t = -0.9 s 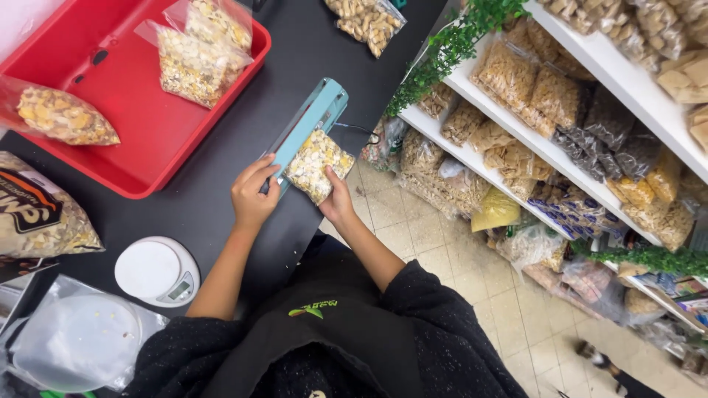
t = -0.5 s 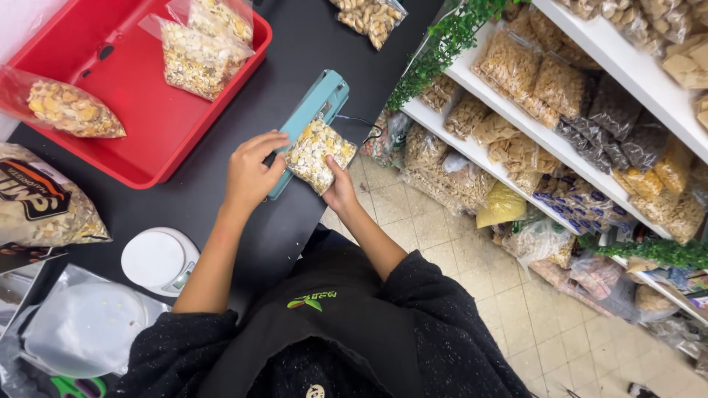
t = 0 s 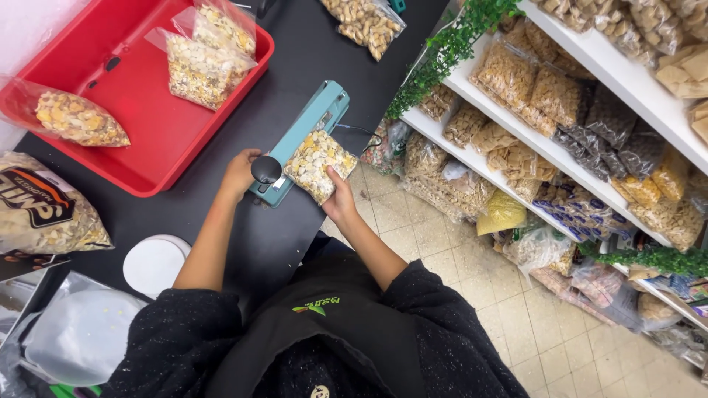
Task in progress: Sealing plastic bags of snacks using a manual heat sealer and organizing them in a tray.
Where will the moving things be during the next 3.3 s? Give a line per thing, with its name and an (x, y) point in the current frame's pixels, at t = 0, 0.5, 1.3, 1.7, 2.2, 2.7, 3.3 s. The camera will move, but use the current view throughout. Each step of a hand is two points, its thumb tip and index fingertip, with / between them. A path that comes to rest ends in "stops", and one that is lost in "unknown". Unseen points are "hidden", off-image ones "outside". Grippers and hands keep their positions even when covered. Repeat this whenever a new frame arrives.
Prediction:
small clear bag of oat cereal mix: (320, 165) (316, 170) (221, 226) (117, 119) (180, 94) (162, 102) (162, 102)
clear bag of yellow flake snack mix: (77, 118) (77, 118) (77, 118) (77, 118) (77, 118) (83, 123) (93, 153)
left hand: (270, 154)/(262, 152) (249, 168)/(254, 156) (206, 220)/(209, 218) (105, 114)/(110, 113) (160, 71)/(146, 59) (61, 108)/(26, 122) (19, 183)/(32, 197)
right hand: (326, 163)/(327, 159) (323, 170)/(322, 165) (267, 228)/(257, 211) (302, 232)/(295, 214) (306, 233)/(299, 217) (300, 238)/(294, 226) (263, 232)/(245, 229)

